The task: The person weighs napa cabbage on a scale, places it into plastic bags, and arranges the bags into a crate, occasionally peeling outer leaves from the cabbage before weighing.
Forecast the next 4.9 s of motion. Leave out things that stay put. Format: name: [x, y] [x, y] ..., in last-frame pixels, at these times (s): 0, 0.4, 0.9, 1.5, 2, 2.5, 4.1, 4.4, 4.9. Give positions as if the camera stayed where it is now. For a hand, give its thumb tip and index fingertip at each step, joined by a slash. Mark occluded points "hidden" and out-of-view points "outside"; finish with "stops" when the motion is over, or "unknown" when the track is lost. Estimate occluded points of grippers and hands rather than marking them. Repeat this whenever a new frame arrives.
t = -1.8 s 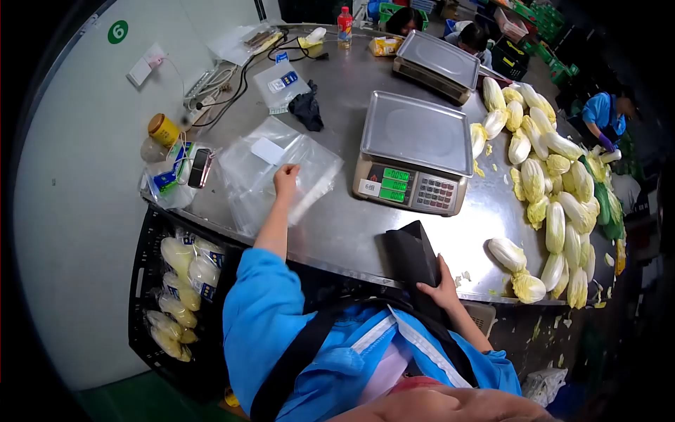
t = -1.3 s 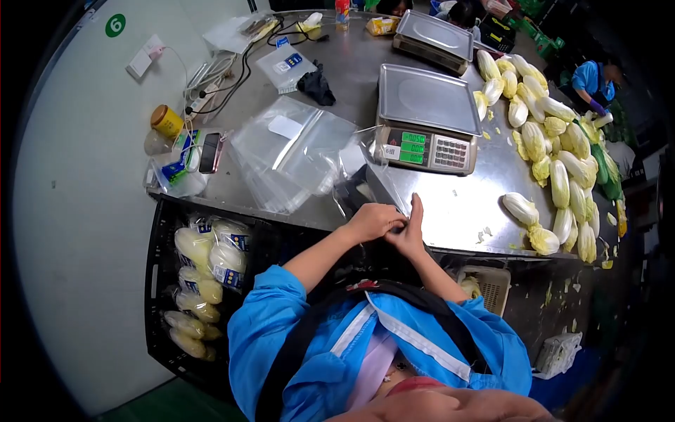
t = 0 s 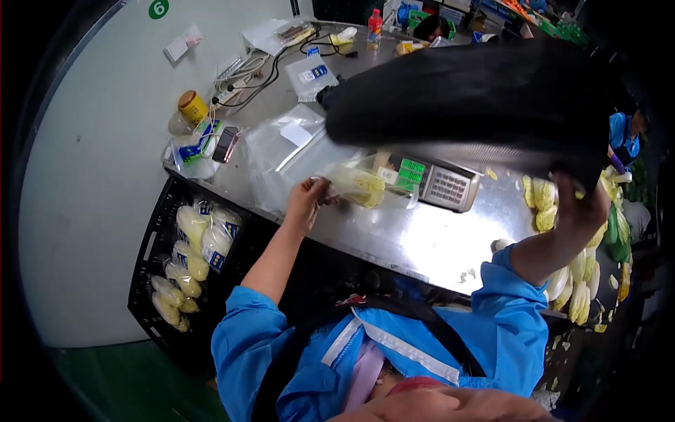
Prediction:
black plastic sheet: [469, 103] [420, 136] stops
napa cabbage: [359, 186] [355, 224] [354, 230] [354, 236] [356, 232] [356, 231] [358, 232] [357, 230] [269, 231]
clear plastic bag: [359, 187] [342, 246] [334, 267] [341, 279] [344, 269] [340, 266] [339, 244] [342, 233] [232, 244]
left hand: [323, 180]/[329, 184] [331, 290]/[337, 294] [335, 284]/[343, 284] [334, 288]/[342, 289] [338, 287]/[344, 290] [342, 285]/[349, 286] [319, 240]/[322, 251] [333, 235]/[328, 231] [251, 233]/[268, 216]
right hand: [548, 173]/[565, 157] [342, 291]/[342, 286] [343, 299]/[344, 295] [337, 294]/[340, 291] [342, 300]/[342, 296] [346, 300]/[345, 296] [390, 239]/[387, 249] [380, 243]/[390, 220] [302, 270]/[289, 221]

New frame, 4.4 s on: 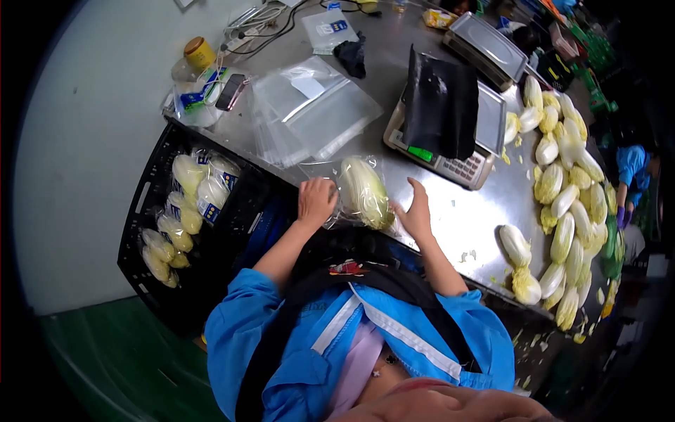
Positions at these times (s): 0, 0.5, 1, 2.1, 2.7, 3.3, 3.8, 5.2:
black plastic sheet: [441, 105] [441, 105] [441, 105] [471, 116] [473, 130] [478, 139] [478, 139] [362, 219]
napa cabbage: [365, 192] [258, 186] [200, 232] hidden hidden hidden hidden [199, 228]
clear plastic bag: [354, 193] [252, 191] [200, 232] hidden hidden hidden hidden [199, 228]
napa cabbage: [563, 238] [563, 238] [563, 238] [567, 232] [553, 226] [499, 118] [484, 122] [370, 199]
clear plastic bag: hidden hidden hidden hidden hidden [345, 97] [345, 97] [353, 140]
left hand: [339, 194]/[334, 190] [250, 185]/[271, 167] [200, 232]/[191, 230] [468, 127]/[475, 128] [472, 135]/[481, 137] [482, 169]/[486, 165] [471, 138]/[466, 142] [347, 169]/[346, 160]
right hand: [388, 208]/[401, 186] [303, 230]/[295, 174] [304, 204]/[307, 189] [560, 244]/[577, 237] [567, 234]/[559, 218] [525, 130]/[532, 103] [494, 100]/[490, 93] [381, 190]/[413, 187]

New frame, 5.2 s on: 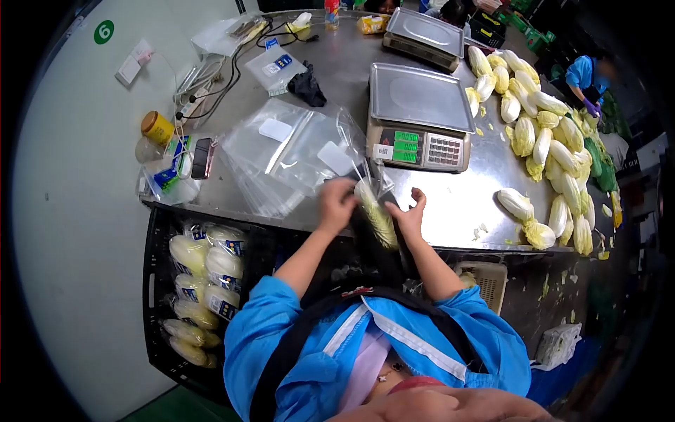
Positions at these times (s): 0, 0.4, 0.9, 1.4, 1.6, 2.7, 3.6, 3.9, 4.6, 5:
black plastic sheet: [374, 237] [357, 223] [359, 165] [474, 73] [417, 100] [414, 99] [414, 99] [414, 99] [414, 99] [438, 117]
napa cabbage: [377, 216] [364, 226] [403, 144] [405, 151] [388, 196] [378, 205] [201, 300] [224, 331] hidden hidden
clear plastic bag: [348, 169] [350, 170] [397, 133] [399, 154] [389, 215] [378, 217] [198, 304] [224, 332] hidden hidden
left hand: [351, 198]/[346, 190] [341, 210]/[343, 212] [334, 162]/[340, 165] [356, 176]/[362, 181] [364, 257]/[369, 258] [351, 248]/[356, 246] [193, 316]/[202, 298] [232, 331]/[207, 336] [393, 149]/[400, 119] [461, 134]/[466, 130]
right hand: [387, 205]/[413, 191] [377, 197]/[379, 203] [439, 142]/[439, 123] [563, 126]/[568, 122] [454, 170]/[453, 166] [410, 242]/[406, 240] [272, 259]/[259, 241] [312, 250]/[308, 242] [478, 172]/[482, 164] [538, 141]/[553, 146]

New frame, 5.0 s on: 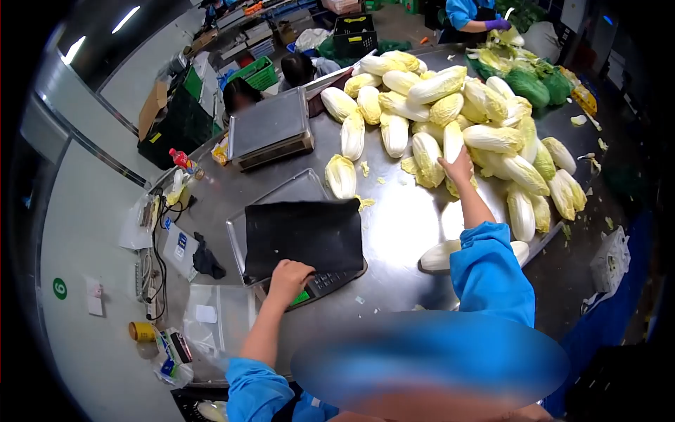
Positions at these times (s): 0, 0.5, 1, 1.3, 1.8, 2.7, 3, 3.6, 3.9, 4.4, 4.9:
black plastic sheet: [304, 238] [306, 234] [306, 234] [306, 234] [306, 234] [303, 294] [342, 339] [328, 369] [307, 374] [312, 373] [304, 374]
napa cabbage: [454, 145] [311, 201] [293, 248] [284, 251] [284, 251] [257, 298] [323, 343] [313, 372] [291, 384] [288, 371] [280, 371]
napa cabbage: [523, 174] [523, 174] [506, 163] [497, 176] [286, 217] [273, 285] [340, 338] [324, 369] [303, 380] [298, 365] [286, 355]
clear plastic bag: hidden hidden hidden [223, 323] [223, 323] [223, 323] [223, 323] [223, 331] [258, 346] [252, 347] [250, 331]
left hand: [308, 278]/[309, 271] [341, 229]/[313, 191] [279, 270]/[294, 234] [226, 266]/[215, 246] [235, 319]/[230, 312] [282, 304]/[282, 294] [330, 366]/[333, 360] [229, 330]/[230, 327] [263, 348]/[265, 345] [261, 362]/[272, 357] [252, 363]/[258, 355]
right hand: [441, 160]/[466, 145] [354, 243]/[363, 196] [511, 175]/[520, 153] [506, 191]/[506, 163] [289, 225]/[275, 194] [280, 312]/[255, 262] [342, 367]/[331, 317] [323, 393]/[320, 364] [311, 400]/[295, 378] [289, 382]/[286, 346] [278, 338]/[281, 335]

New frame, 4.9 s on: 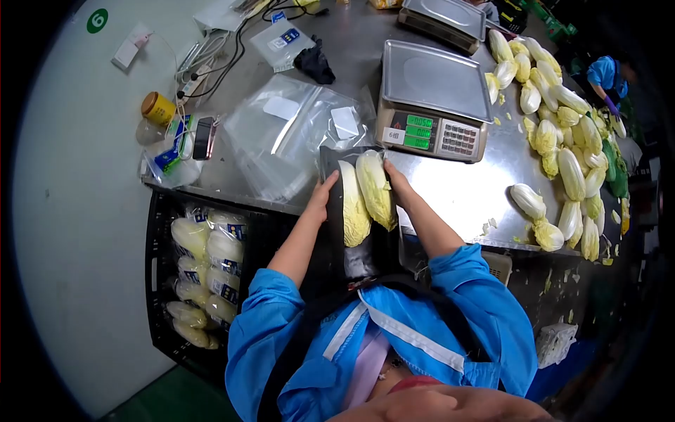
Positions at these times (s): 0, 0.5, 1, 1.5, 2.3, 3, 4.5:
black plastic sheet: [359, 227] [358, 197] [366, 161] [393, 66] [339, 114] stops
napa cabbage: [353, 206] [361, 189] [375, 159] [371, 170] [366, 204] [364, 203] [192, 316]
napa cabbage: [376, 190] [369, 158] [395, 157] [402, 158] [397, 193] [396, 193] [208, 279]
clear plastic bag: [351, 142] [356, 180] [369, 158] [380, 175] [384, 218] [380, 221] [202, 295]
left hand: [336, 177]/[339, 175] [324, 192]/[330, 208] [322, 150]/[336, 161] [352, 203]/[359, 208] [362, 272]/[368, 273] [351, 289]/[353, 281] [195, 337]/[196, 313]
right hand: [387, 165]/[378, 168] [402, 179]/[404, 189] [416, 204]/[407, 185] [489, 136]/[487, 130] [451, 310]/[452, 306] [469, 303]/[467, 294] [283, 265]/[264, 226]

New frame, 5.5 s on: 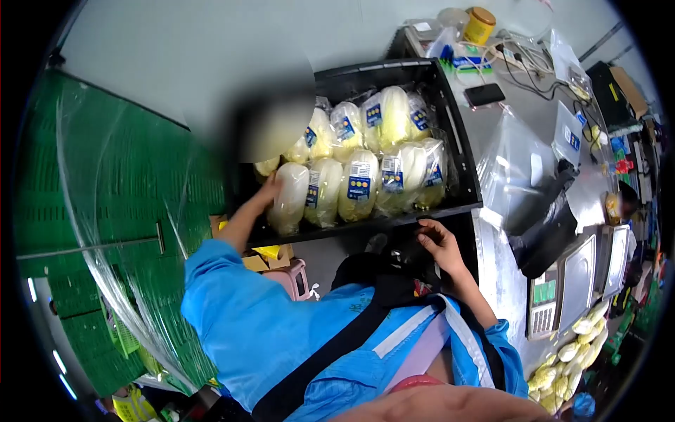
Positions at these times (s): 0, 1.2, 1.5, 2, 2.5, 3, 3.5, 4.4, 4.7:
black plastic sheet: [546, 227] [546, 227] [571, 229] [591, 299] [572, 306] [572, 306] [521, 339] [501, 314] [485, 300]
napa cabbage: [289, 197] hidden hidden hidden hidden hidden hidden [368, 225] [368, 225]
clear plastic bag: [289, 197] hidden hidden hidden hidden hidden hidden [368, 225] [368, 225]
napa cabbage: [522, 408] [522, 408] [523, 408] [542, 394] [578, 310] [579, 311] hidden hidden [503, 305]
clear plastic bag: hidden hidden hidden hidden [535, 202] [535, 202] [535, 202] [534, 257] [544, 283]
left hand: [286, 177]/[274, 172] [537, 227]/[545, 232] [574, 225]/[573, 226] [582, 328]/[583, 330] [551, 371]/[555, 371] [525, 331]/[524, 328] [536, 312]/[532, 308] [529, 283]/[528, 281] [534, 286]/[536, 280]
right hand: [421, 237]/[421, 223] [527, 367]/[532, 369] [521, 407]/[536, 413] [548, 401]/[555, 399] [587, 328]/[601, 320] [616, 330]/[617, 327] [531, 357]/[543, 337] [496, 339]/[518, 342] [519, 303]/[522, 313]

